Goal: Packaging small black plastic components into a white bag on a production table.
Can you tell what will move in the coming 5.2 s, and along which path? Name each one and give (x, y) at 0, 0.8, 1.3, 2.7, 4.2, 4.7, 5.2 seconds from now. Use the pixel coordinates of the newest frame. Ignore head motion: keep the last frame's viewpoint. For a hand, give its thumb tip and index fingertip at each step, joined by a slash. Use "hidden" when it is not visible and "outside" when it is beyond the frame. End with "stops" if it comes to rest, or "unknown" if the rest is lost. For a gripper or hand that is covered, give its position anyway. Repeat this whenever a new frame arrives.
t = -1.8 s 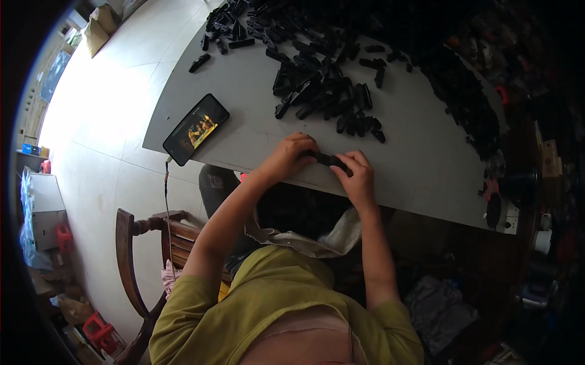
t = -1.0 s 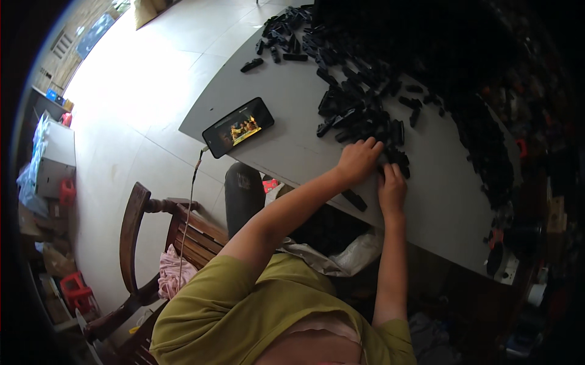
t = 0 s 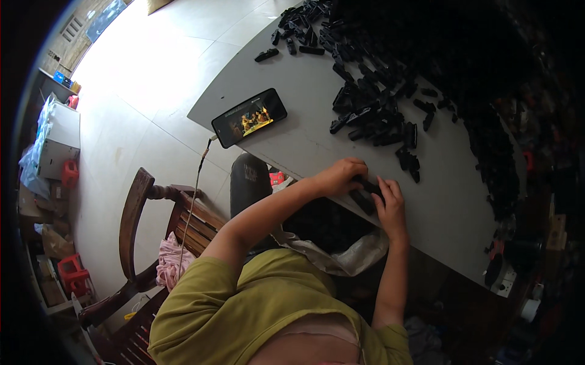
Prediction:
black plastic component: (367, 185) (361, 209) (361, 209) (361, 209) (361, 209) hidden hidden
black plastic component: hidden hidden (369, 137) (363, 184) (359, 198) stops
black plastic component: hidden hidden hidden (360, 133) (367, 184) (365, 191) (365, 191)
black plastic component: hidden hidden hidden hidden (378, 145) (372, 147) (372, 175)
left hand: (359, 189)/(362, 179) (361, 180)/(366, 167) (367, 146)/(368, 133) (351, 185)/(357, 178) (358, 187)/(364, 179) (364, 158)/(369, 147) (362, 176)/(372, 169)
right hand: (373, 193)/(378, 177) (393, 169)/(402, 157) (397, 172)/(402, 166) (371, 195)/(375, 187) (370, 189)/(374, 178) (396, 173)/(401, 170) (387, 171)/(392, 158)

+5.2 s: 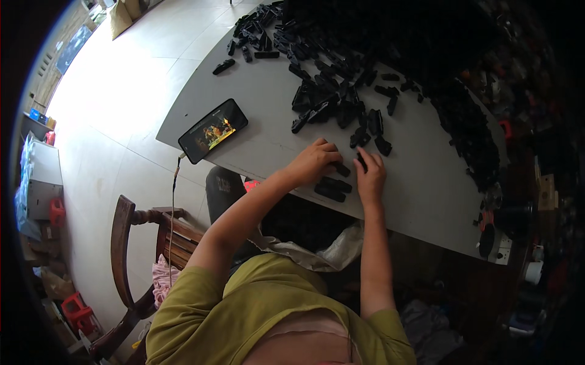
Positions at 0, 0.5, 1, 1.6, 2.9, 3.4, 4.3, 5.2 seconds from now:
black plastic component: hidden hidden hidden (332, 127) (321, 197) (321, 197) (321, 197) hidden
black plastic component: (300, 122) (300, 122) (300, 122) (300, 122) (301, 126) (309, 155) (322, 168) (322, 203)
left hand: (331, 170)/(340, 161) (330, 170)/(334, 161) (338, 168)/(341, 159) (345, 155)/(344, 142) (306, 135)/(303, 124) (306, 157)/(313, 146) (318, 174)/(321, 165) (321, 183)/(324, 173)
right hand: (356, 161)/(359, 148) (344, 175)/(347, 162) (353, 165)/(353, 155) (365, 167)/(370, 158) (374, 150)/(379, 145) (351, 174)/(352, 165) (327, 176)/(331, 164) (340, 189)/(343, 177)

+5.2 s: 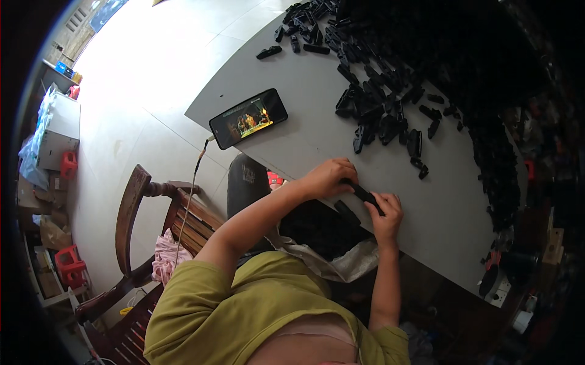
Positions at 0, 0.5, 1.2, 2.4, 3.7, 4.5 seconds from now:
black plastic component: (361, 192) (353, 207) stops
black plastic component: (358, 140) (358, 140) (362, 171) (356, 201) stops
black plastic component: hidden hidden hidden hidden (370, 180) (360, 199)
left hand: (349, 192)/(354, 184) (353, 190)/(354, 179) (351, 180)/(358, 172) (370, 162)/(375, 148) (360, 180)/(364, 172) (394, 145)/(401, 128)
right hand: (366, 202)/(372, 191) (413, 176)/(423, 169) (408, 182)/(412, 171) (413, 164)/(420, 156) (378, 191)/(384, 182) (404, 146)/(418, 130)

